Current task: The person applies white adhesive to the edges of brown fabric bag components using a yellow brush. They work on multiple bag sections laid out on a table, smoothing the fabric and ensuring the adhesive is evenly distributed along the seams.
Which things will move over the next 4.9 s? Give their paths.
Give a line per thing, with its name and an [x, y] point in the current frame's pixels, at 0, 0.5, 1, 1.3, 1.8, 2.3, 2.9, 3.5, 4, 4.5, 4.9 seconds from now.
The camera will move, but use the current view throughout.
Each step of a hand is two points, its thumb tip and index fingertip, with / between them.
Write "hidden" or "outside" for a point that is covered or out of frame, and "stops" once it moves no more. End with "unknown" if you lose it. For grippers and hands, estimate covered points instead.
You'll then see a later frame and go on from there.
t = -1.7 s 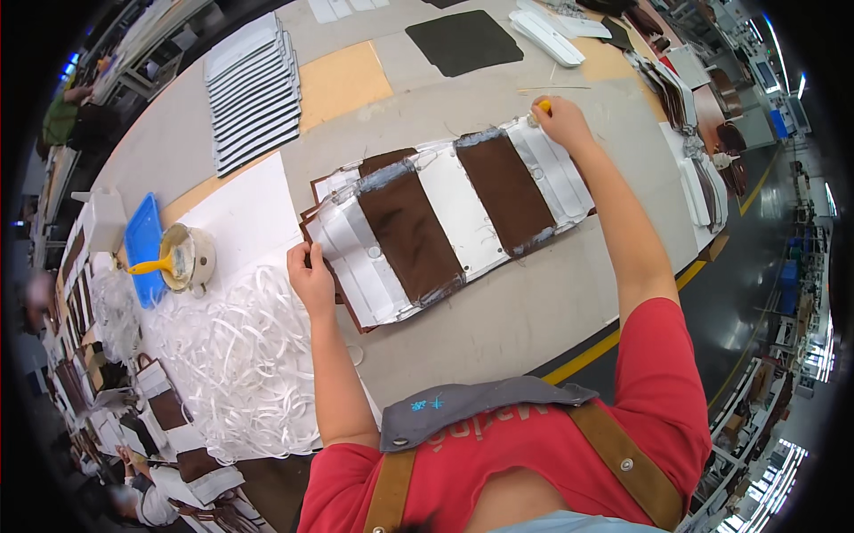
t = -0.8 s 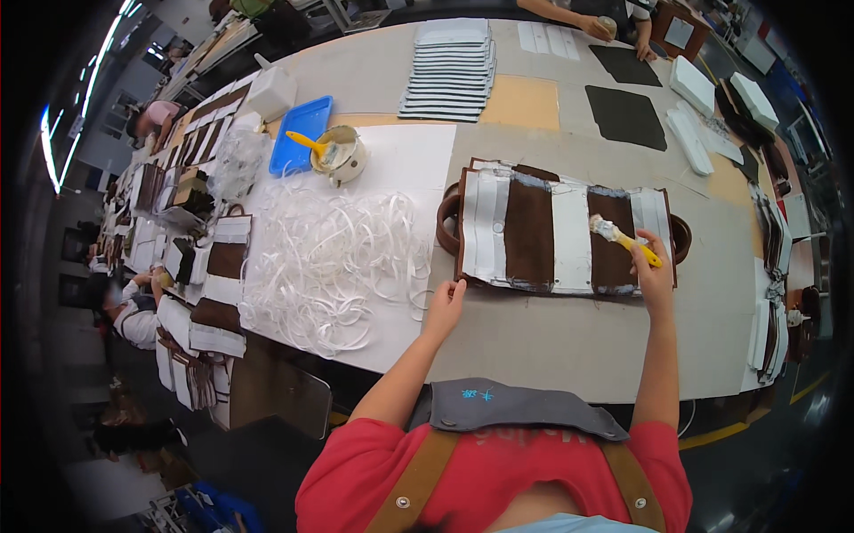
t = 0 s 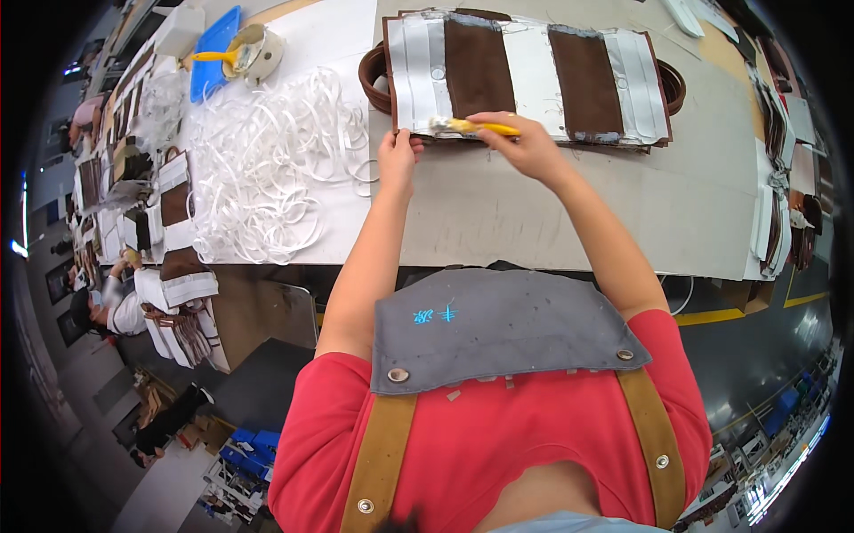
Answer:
yellow glue brush: [475, 127] [447, 129] [449, 126] [523, 114] [583, 124] [638, 142] [592, 139] [613, 147] [652, 162] [652, 161] [633, 168]
left hand: [406, 130]/[412, 132] [404, 134]/[411, 132] [402, 132]/[409, 129] [400, 131]/[409, 129] [392, 129]/[401, 126] [391, 129]/[400, 126] [392, 125]/[401, 123] [396, 113]/[396, 113] [392, 112]/[394, 111] [395, 102]/[393, 104] [393, 94]/[387, 101]
right hand: [486, 134]/[477, 122] [454, 133]/[447, 124] [458, 131]/[449, 125] [518, 121]/[513, 115] [581, 125]/[577, 120] [636, 140]/[633, 138] [596, 139]/[594, 133] [614, 150]/[616, 143] [652, 164]/[652, 159] [648, 161]/[650, 155] [644, 169]/[638, 164]

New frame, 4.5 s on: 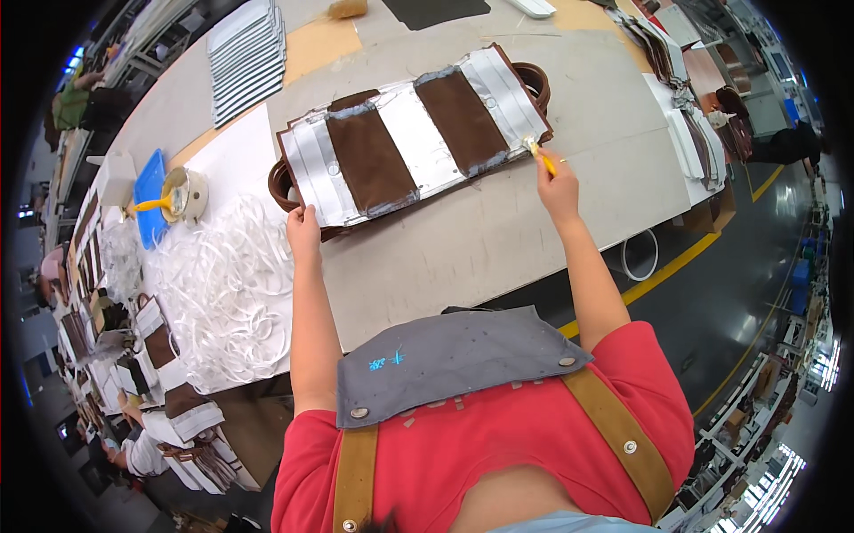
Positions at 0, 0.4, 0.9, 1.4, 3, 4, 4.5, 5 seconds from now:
yellow glue brush: [542, 157] [527, 173] [574, 169] [435, 111] hidden hidden hidden hidden
brown and white bag panel: [419, 139] [417, 139] [417, 139] [412, 141] [486, 87] [554, 89] hidden hidden
left hand: [310, 206]/[310, 208] [307, 199]/[304, 207] [321, 175]/[329, 184] [362, 163]/[364, 167] [343, 213]/[335, 198] [317, 219]/[310, 212] [312, 219]/[303, 201] unknown
right hand: [538, 160]/[539, 153] [537, 169]/[530, 168] [592, 168]/[582, 163] [404, 152]/[411, 130] outside unknown

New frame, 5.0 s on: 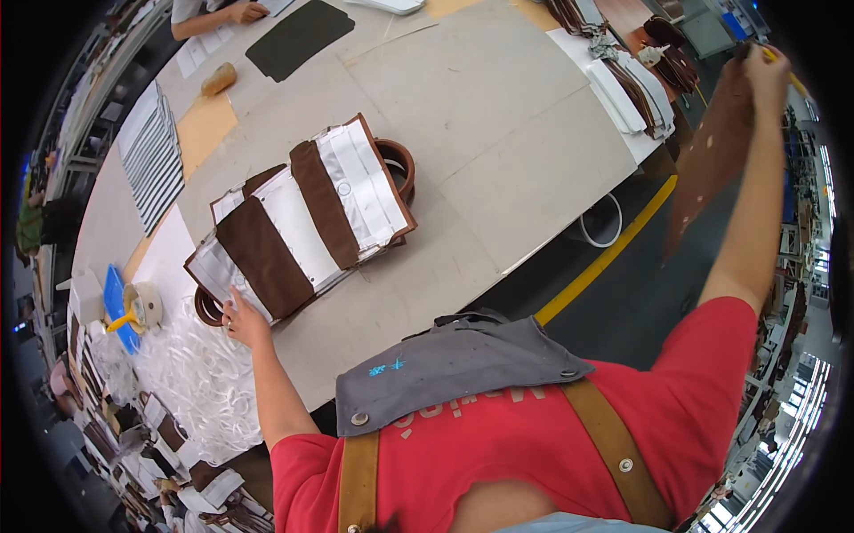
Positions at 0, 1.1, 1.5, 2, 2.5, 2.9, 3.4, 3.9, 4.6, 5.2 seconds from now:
yellow glue brush: hidden [446, 142] [469, 137] [474, 133] [450, 97] [501, 121] [488, 144] [477, 130] [269, 154] [329, 103]
stack of brown and white bag panels: [299, 227] [313, 223] [321, 213] [324, 206] [312, 238] [320, 207] [323, 203] [315, 207] [320, 221] [320, 221]

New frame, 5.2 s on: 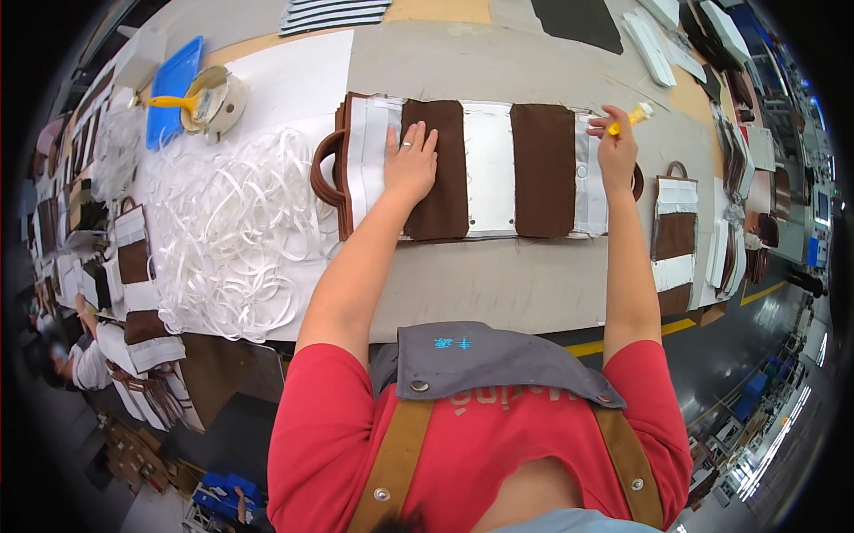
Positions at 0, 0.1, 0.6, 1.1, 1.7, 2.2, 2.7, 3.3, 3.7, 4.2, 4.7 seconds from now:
yellow glue brush: [628, 120] [640, 130] [511, 93] [516, 88] [555, 82] [393, 35] [217, 81] [264, 50] [255, 74] [251, 82] [279, 86]
left hand: [433, 154]/[433, 130] [432, 155]/[432, 132] [435, 149]/[431, 126] [435, 150]/[430, 128] [435, 148]/[429, 131] [435, 288]/[430, 286] [423, 310]/[420, 310] [430, 306]/[426, 301] [419, 307]/[416, 304] [420, 303]/[417, 303] [417, 297]/[415, 294]
right hand: [604, 120]/[599, 106] [617, 130]/[612, 115] [511, 86]/[511, 88] [510, 77]/[516, 80] [569, 71]/[561, 80] [417, 14]/[405, 27] [211, 86]/[227, 79] [266, 35]/[267, 38] [258, 64]/[264, 65] [252, 90]/[251, 78] [286, 76]/[286, 78]

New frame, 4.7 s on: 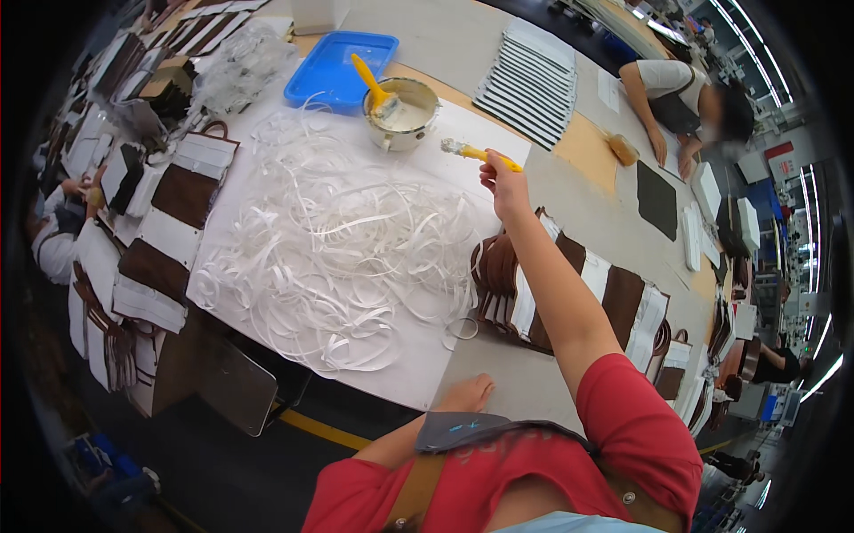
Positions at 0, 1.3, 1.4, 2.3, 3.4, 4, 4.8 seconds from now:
yellow glue brush: [480, 155] [589, 241] [590, 238] [548, 201] [558, 197] [603, 217] [577, 230]
stack of brown and white bag panels: [584, 296] [553, 312] [553, 312] [561, 317] stops
left hand: [492, 388]/[489, 385] [528, 212]/[521, 213] [527, 211]/[520, 213] [533, 220]/[523, 206] [538, 222]/[527, 207] [528, 214]/[522, 216] [525, 210]/[523, 216]
right hand: [495, 153]/[487, 152] [597, 242]/[588, 235] [597, 239]/[589, 232] [541, 231]/[538, 219] [540, 221]/[544, 209] [600, 218]/[596, 206] [583, 233]/[577, 227]

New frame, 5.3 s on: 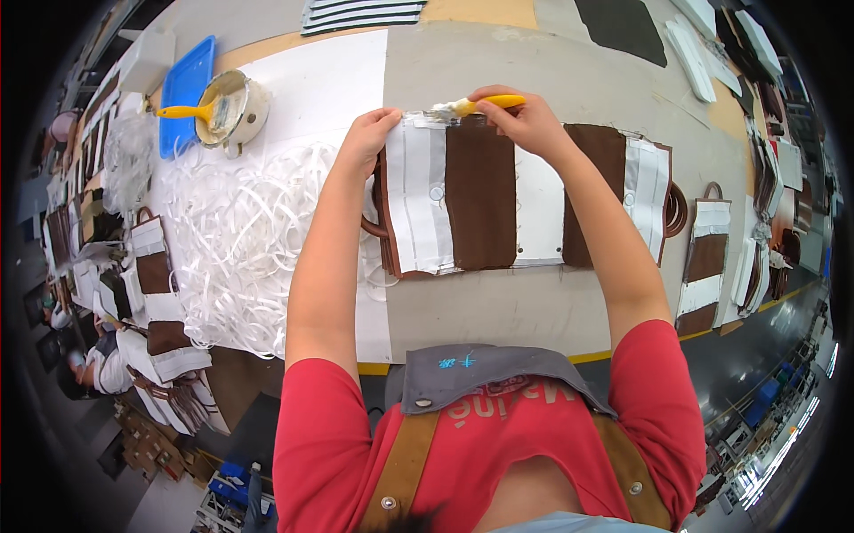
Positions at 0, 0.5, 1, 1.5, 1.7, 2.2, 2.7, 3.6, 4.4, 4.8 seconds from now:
yellow glue brush: [476, 105] [510, 122] [522, 113] [548, 120] [586, 124] [607, 109] [624, 107] [627, 118] [652, 141] [660, 144]
right hand: [483, 106]/[477, 102] [516, 124]/[510, 119] [529, 113]/[524, 110] [554, 121]/[551, 117] [583, 122]/[582, 118] [597, 108]/[598, 106] [610, 112]/[611, 110] [626, 117]/[624, 118] [650, 142]/[649, 136] [655, 143]/[654, 139]

